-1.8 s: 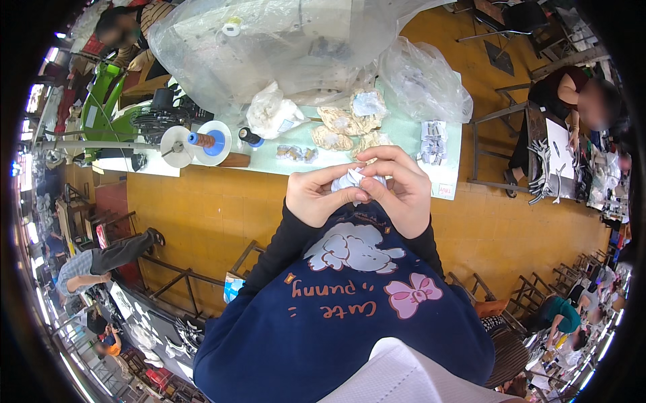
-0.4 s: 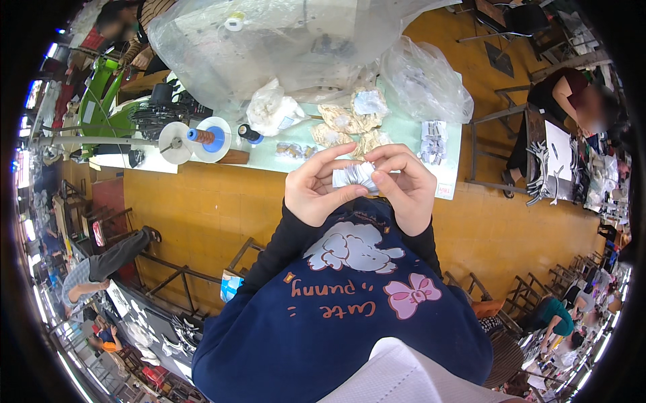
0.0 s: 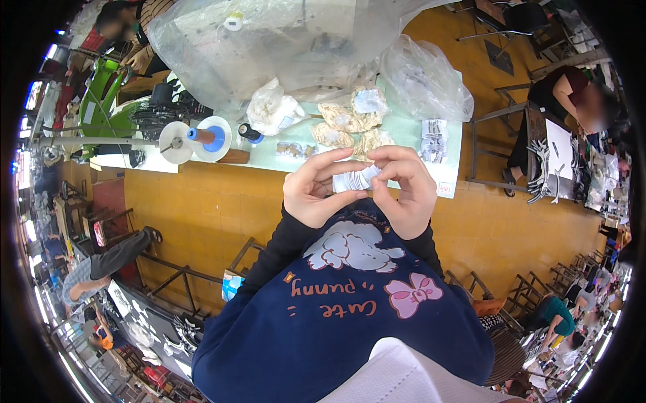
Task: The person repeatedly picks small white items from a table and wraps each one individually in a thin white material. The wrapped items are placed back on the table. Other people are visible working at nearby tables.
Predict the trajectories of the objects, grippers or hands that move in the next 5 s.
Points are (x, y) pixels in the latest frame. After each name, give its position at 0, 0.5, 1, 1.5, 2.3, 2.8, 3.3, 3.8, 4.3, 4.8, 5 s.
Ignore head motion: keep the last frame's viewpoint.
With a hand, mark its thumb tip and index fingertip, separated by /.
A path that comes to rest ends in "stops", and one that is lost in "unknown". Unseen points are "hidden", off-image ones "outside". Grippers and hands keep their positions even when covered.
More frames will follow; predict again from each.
bundle of white labels: (355, 180) (354, 186) (355, 188) (363, 194) (356, 199) (351, 197) (339, 199) (334, 199) (337, 190) (351, 166) (349, 163)
left hand: (358, 196)/(346, 146) (358, 195)/(346, 148) (360, 200)/(345, 146) (361, 200)/(346, 146) (363, 202)/(345, 148) (362, 202)/(354, 147) (358, 201)/(361, 136) (363, 197)/(368, 132) (363, 193)/(372, 134) (363, 183)/(344, 128) (362, 180)/(343, 129)
right hand: (375, 177)/(376, 175) (366, 187)/(370, 177) (375, 186)/(366, 182) (367, 194)/(371, 183) (361, 195)/(368, 184) (361, 192)/(368, 183) (358, 192)/(360, 182) (359, 188)/(360, 179) (360, 185)/(362, 179) (374, 165)/(375, 160) (372, 164)/(372, 157)

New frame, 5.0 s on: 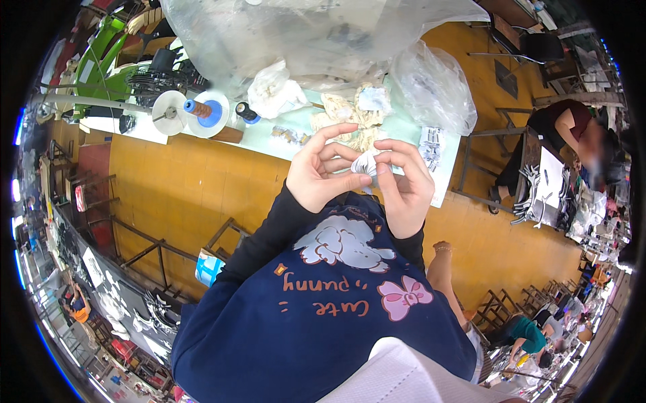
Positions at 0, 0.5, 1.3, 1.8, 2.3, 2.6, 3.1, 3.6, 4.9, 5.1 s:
bundle of white labels: (364, 164) (365, 164) (367, 169) (364, 175) (356, 172) (312, 153) (283, 135) stops
bundle of white labels: hidden hidden hidden hidden hidden (404, 162) (404, 162) (399, 157) (360, 153) (363, 155)
left hand: (364, 180)/(352, 124) (367, 180)/(351, 121) (364, 182)/(349, 124) (364, 188)/(351, 129) (353, 185)/(346, 136) (316, 153)/(310, 143) (283, 132)/(273, 126) (305, 174)/(306, 165) (350, 169)/(359, 149) (349, 167)/(358, 149)
right hand: (376, 166)/(378, 158) (373, 165)/(377, 156) (368, 179)/(372, 166) (368, 182)/(374, 170) (368, 173)/(373, 159) (427, 171)/(430, 162) (414, 173)/(417, 168) (397, 162)/(402, 149) (368, 175)/(376, 158) (368, 174)/(377, 163)

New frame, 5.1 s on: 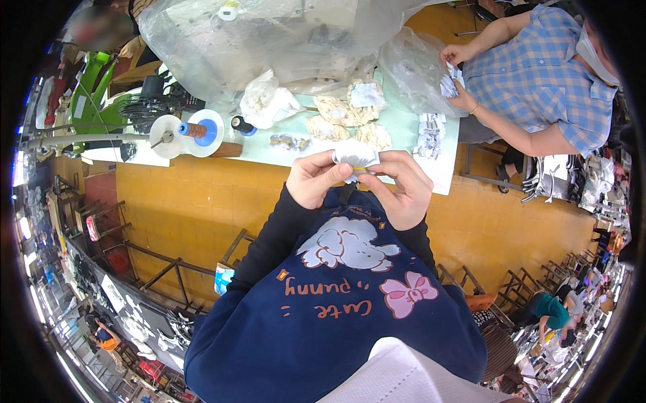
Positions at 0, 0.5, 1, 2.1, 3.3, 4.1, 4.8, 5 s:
bundle of white labels: (354, 157) (352, 169) (352, 172) (351, 171) (352, 172) (354, 175) (351, 166) (351, 166)
left hand: (344, 170)/(352, 150) (352, 179)/(354, 153) (348, 180)/(355, 158) (349, 181)/(349, 160) (354, 186)/(350, 159) (356, 185)/(353, 161) (354, 179)/(349, 150) (353, 179)/(346, 152)

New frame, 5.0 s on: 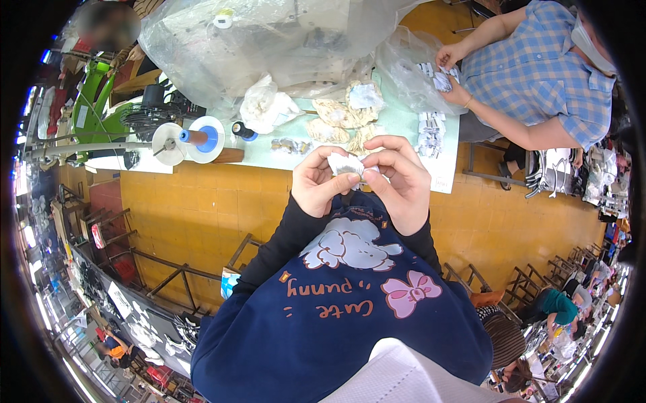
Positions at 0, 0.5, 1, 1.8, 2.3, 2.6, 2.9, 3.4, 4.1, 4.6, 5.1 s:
bundle of white labels: (346, 166) (348, 166) (350, 163) (348, 162) (351, 164) (352, 168) (352, 169) (354, 171) (356, 177) stops
left hand: (351, 180)/(344, 153) (353, 178)/(348, 153) (355, 176)/(347, 149) (350, 175)/(342, 149) (354, 178)/(346, 152) (355, 180)/(347, 155) (354, 182)/(348, 158) (354, 182)/(350, 159) (356, 190)/(352, 165) (356, 193)/(352, 169) (356, 193)/(353, 170)

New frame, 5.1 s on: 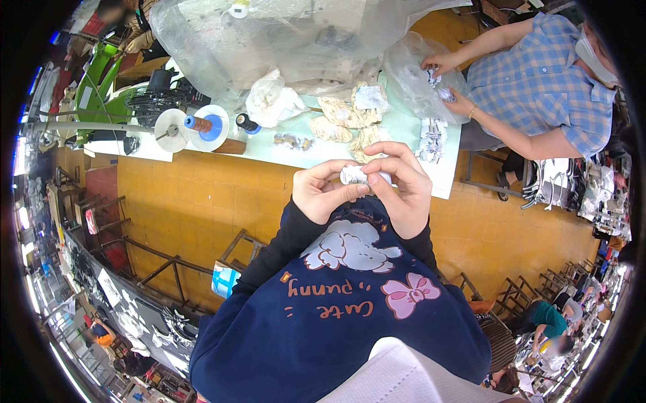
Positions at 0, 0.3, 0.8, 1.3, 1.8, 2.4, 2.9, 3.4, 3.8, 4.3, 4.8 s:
right hand: (369, 176)/(366, 168) (368, 178)/(366, 169) (371, 178)/(363, 172) (369, 183)/(362, 179) (364, 186)/(362, 179) (369, 179)/(365, 172) (367, 181)/(367, 173) (365, 183)/(366, 175) (363, 184)/(366, 176) (367, 181)/(364, 176) (366, 188)/(364, 181)

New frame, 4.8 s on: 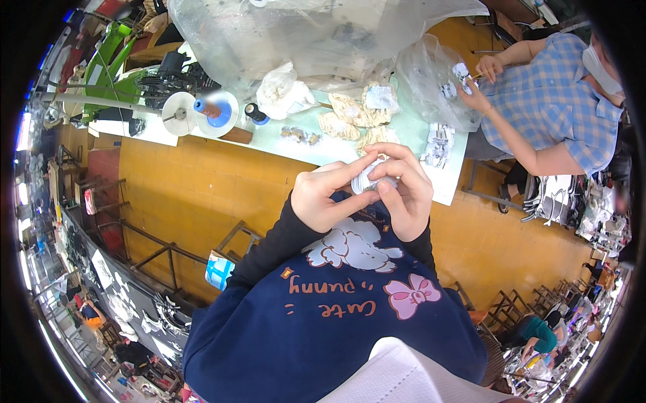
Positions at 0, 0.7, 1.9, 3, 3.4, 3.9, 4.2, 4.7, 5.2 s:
bundle of white labels: (370, 178) (358, 179) (327, 187) (280, 129) (270, 131) (267, 135) stops
left hand: (368, 196)/(372, 154) (361, 192)/(376, 151) (340, 172)/(349, 167) (292, 138)/(281, 122) (278, 141)/(268, 124) (276, 159)/(262, 141) (279, 155)/(278, 135) (292, 158)/(293, 142) (301, 159)/(301, 136)
right hand: (375, 183)/(373, 176) (364, 186)/(371, 176) (351, 183)/(349, 171) (349, 195)/(350, 180) (347, 196)/(347, 183) (347, 195)/(347, 180) (348, 194)/(347, 179) (349, 195)/(349, 179) (352, 191)/(351, 175)

